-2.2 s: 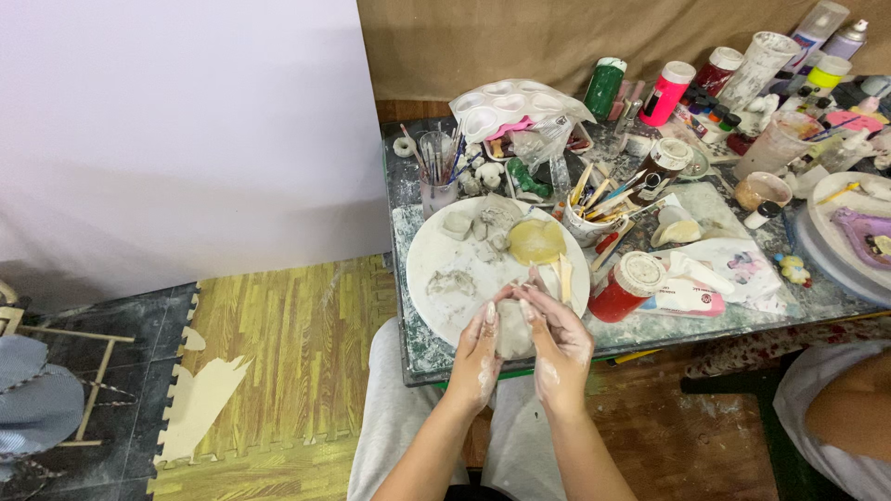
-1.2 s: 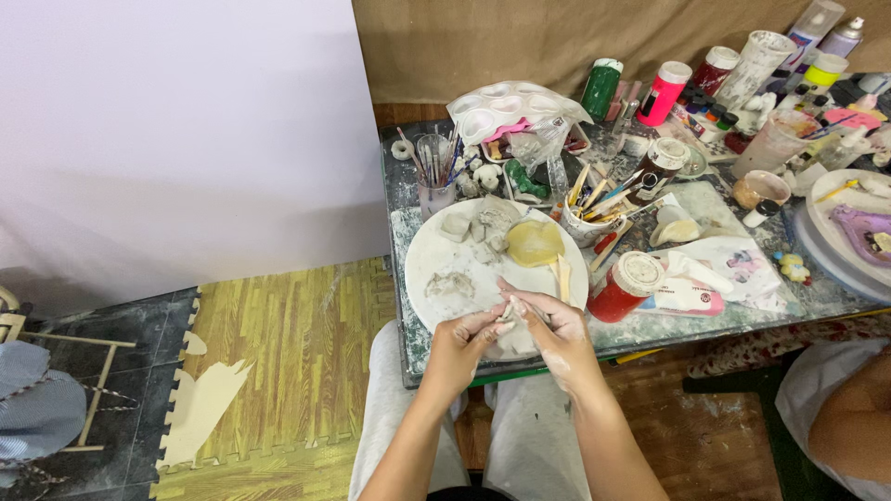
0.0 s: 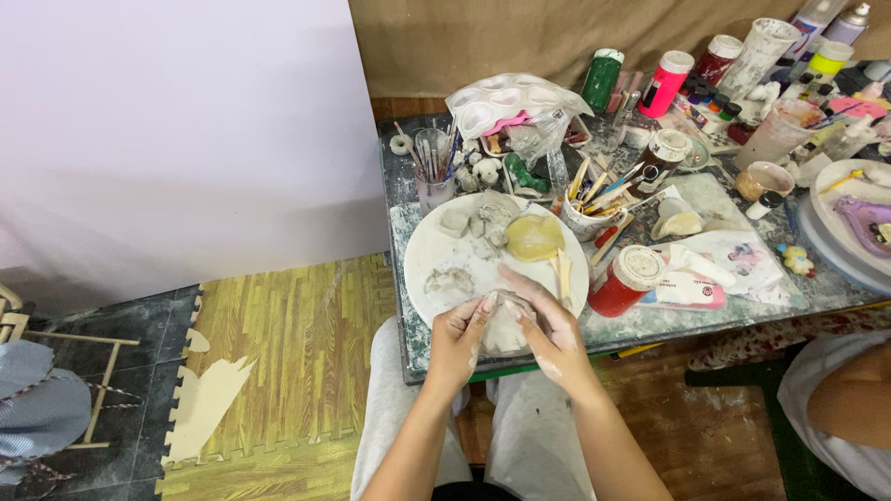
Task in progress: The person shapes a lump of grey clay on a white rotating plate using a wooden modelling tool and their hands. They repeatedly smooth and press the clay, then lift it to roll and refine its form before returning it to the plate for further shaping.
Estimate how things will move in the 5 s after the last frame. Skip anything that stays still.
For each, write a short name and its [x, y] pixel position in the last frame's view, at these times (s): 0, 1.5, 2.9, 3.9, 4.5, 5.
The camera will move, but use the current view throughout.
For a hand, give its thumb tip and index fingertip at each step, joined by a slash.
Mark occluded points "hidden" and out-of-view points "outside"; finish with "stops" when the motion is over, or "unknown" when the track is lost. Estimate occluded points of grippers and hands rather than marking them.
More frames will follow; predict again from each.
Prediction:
left hand: [491, 304]/[501, 304] [487, 309]/[515, 299] [475, 310]/[513, 281] [474, 302]/[515, 285] [462, 315]/[481, 273] [455, 312]/[505, 288]
right hand: [515, 312]/[506, 278] [524, 320]/[495, 306] [540, 305]/[504, 303] [519, 364]/[520, 323] [488, 362]/[549, 288] [500, 364]/[523, 299]

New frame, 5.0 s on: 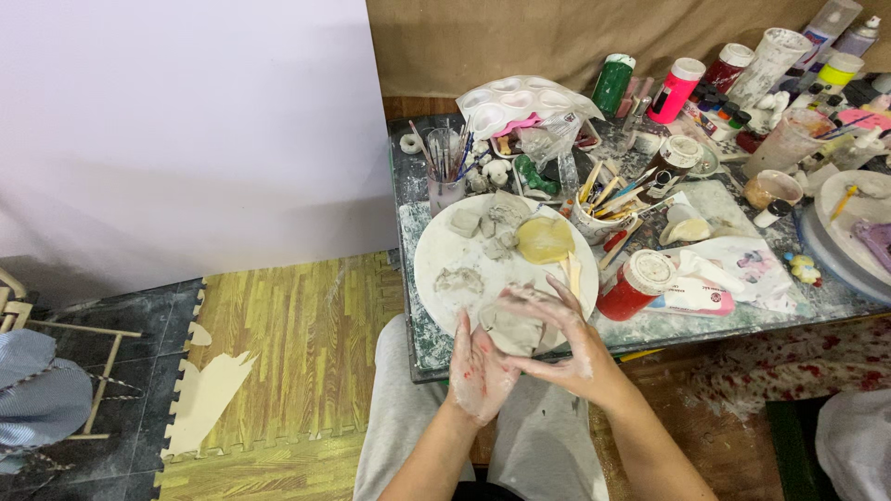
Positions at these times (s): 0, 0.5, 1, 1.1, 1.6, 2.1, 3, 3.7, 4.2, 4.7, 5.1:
flattened piece of grey clay: [511, 328] [509, 336] [506, 322] [506, 322] [513, 322] [526, 324] [522, 318] [530, 326] [531, 332] [529, 334] [523, 336]
left hand: [461, 312]/[511, 290] [465, 310]/[528, 314] [468, 313]/[505, 296] [468, 316]/[509, 294] [480, 316]/[511, 287] [498, 321]/[506, 288] [498, 302]/[516, 295] [516, 312]/[524, 296] [517, 315]/[524, 301] stops
right hand: [506, 366]/[531, 301] [526, 374]/[513, 309] [537, 339]/[540, 296] [547, 338]/[563, 304] [535, 340]/[544, 305] [530, 341]/[552, 300] [522, 346]/[518, 328] [523, 349]/[519, 330] [557, 325]/[557, 309] [547, 324]/[544, 307] [540, 322]/[538, 307]

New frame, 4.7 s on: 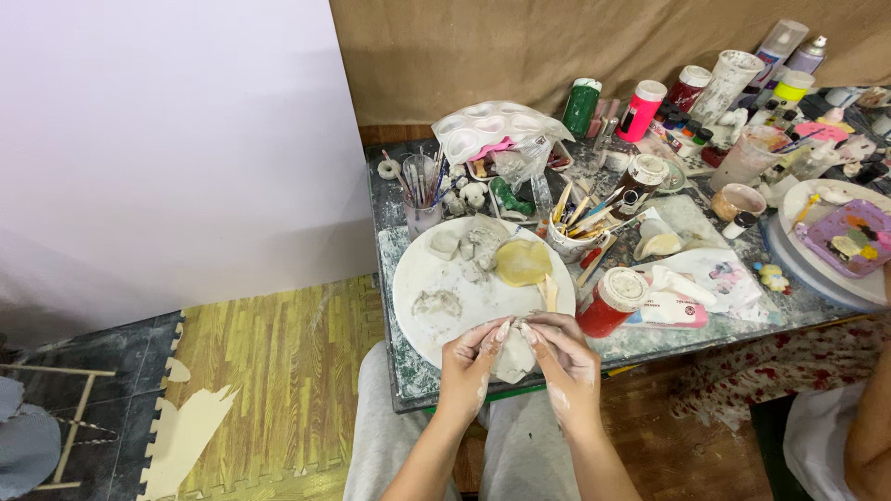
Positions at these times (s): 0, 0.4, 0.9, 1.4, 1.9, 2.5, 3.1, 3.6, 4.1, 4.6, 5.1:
flattened piece of grey clay: [514, 354] [507, 356] [505, 349] [510, 344] [502, 343] [505, 341] [508, 351] [499, 352] [489, 332] [499, 347] [502, 350]
left hand: [504, 334]/[512, 323] [506, 340]/[506, 324] [497, 334]/[498, 321] [481, 327]/[502, 310] [494, 341]/[501, 328] [491, 335]/[504, 327] [504, 352]/[513, 345] [512, 362]/[512, 347] [486, 327]/[494, 321] [498, 335]/[503, 326] [506, 342]/[508, 331]
right hand: [530, 343]/[527, 326] [524, 341]/[520, 326] [527, 346]/[517, 316] [501, 384]/[533, 317] [499, 373]/[531, 314] [497, 377]/[525, 315] [500, 390]/[510, 314] [493, 394]/[497, 311] [505, 366]/[531, 318] [526, 362]/[528, 331] [530, 353]/[538, 330]

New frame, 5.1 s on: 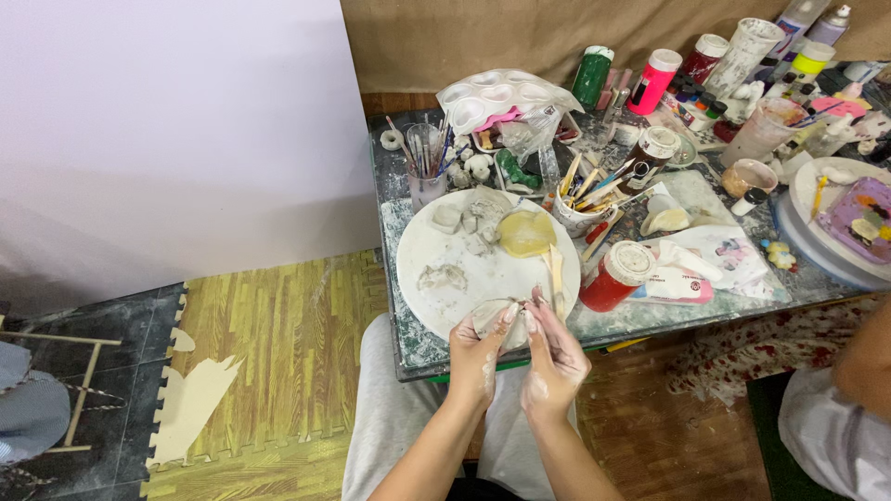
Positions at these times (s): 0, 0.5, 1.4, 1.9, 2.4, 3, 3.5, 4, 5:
left hand: [508, 316]/[510, 306] [500, 312]/[502, 300] [514, 318]/[508, 306] [495, 314]/[500, 305] [487, 306]/[506, 297] [476, 306]/[498, 292] [481, 308]/[513, 301] [488, 306]/[514, 298] [495, 310]/[504, 302]
right hand: [531, 328]/[541, 304] [527, 320]/[523, 295] [519, 337]/[513, 305] [512, 345]/[513, 300] [499, 376]/[517, 320] [526, 341]/[566, 300] [526, 322]/[522, 318] [514, 321]/[510, 315] [514, 340]/[504, 322]

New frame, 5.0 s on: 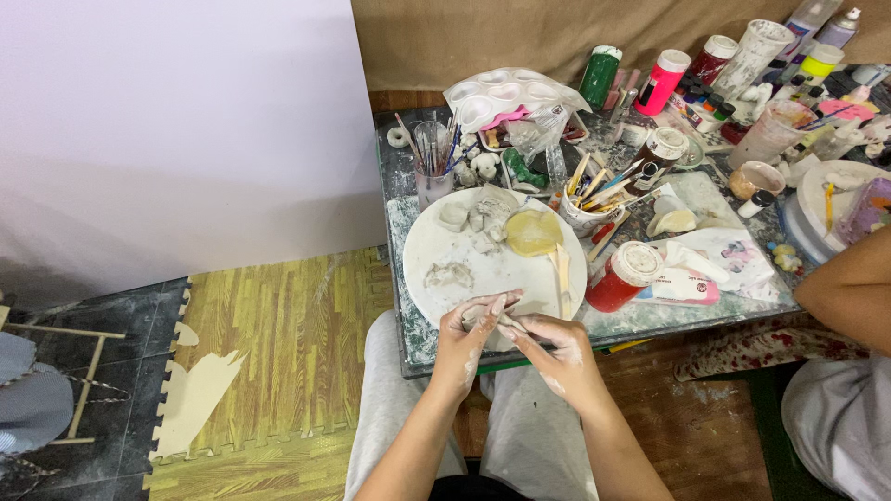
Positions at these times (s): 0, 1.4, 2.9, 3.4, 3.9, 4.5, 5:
flattened piece of grey clay: [494, 328] [498, 293] [427, 288] [444, 292] [460, 295] [467, 298] [478, 299]
left hand: [499, 309]/[509, 301] [488, 298]/[495, 281] [396, 277]/[423, 266] [431, 272]/[449, 262] [448, 275]/[466, 269] [452, 276]/[469, 270] [458, 289]/[462, 278]
right hand: [517, 339]/[507, 321] [494, 322]/[525, 275] [427, 187]/[410, 146] [487, 339]/[482, 319] [489, 350]/[500, 338] [494, 356]/[491, 340] [500, 330]/[509, 328]

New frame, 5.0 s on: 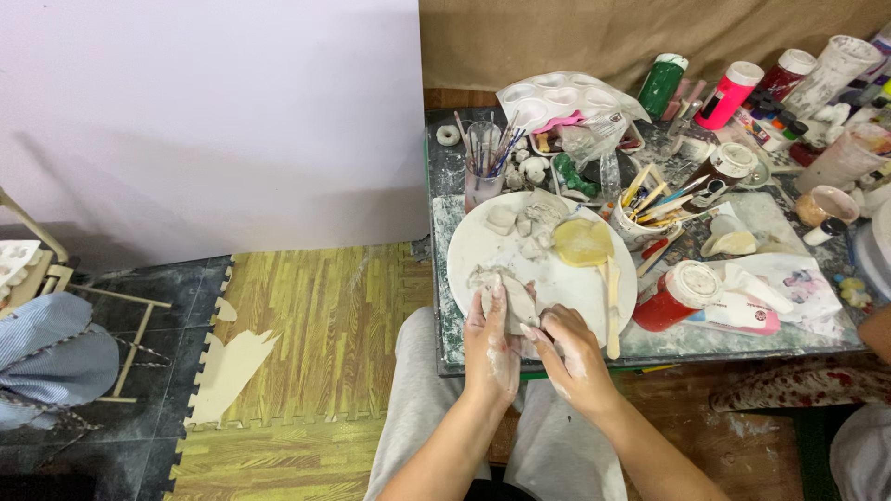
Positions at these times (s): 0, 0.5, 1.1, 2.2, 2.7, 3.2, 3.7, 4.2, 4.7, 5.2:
flattened piece of grey clay: [514, 303] [522, 333] [527, 341] [518, 331] [513, 329] [516, 329] [514, 326] [518, 322] [520, 323] [528, 323]
left hand: [495, 292]/[498, 281] [514, 327]/[515, 309] [519, 337]/[519, 329] [477, 312]/[526, 291] [473, 309]/[518, 289] [475, 306]/[519, 287] [475, 301]/[522, 284] [478, 294]/[529, 281] [484, 302]/[522, 277] [507, 317]/[527, 273]
right hand: [534, 337]/[543, 336] [561, 332]/[560, 337] [555, 331]/[556, 335] [533, 350]/[547, 313] [528, 358]/[539, 315] [529, 357]/[540, 311] [551, 365]/[548, 314] [544, 370]/[559, 323] [571, 346]/[615, 298] [550, 356]/[581, 307]

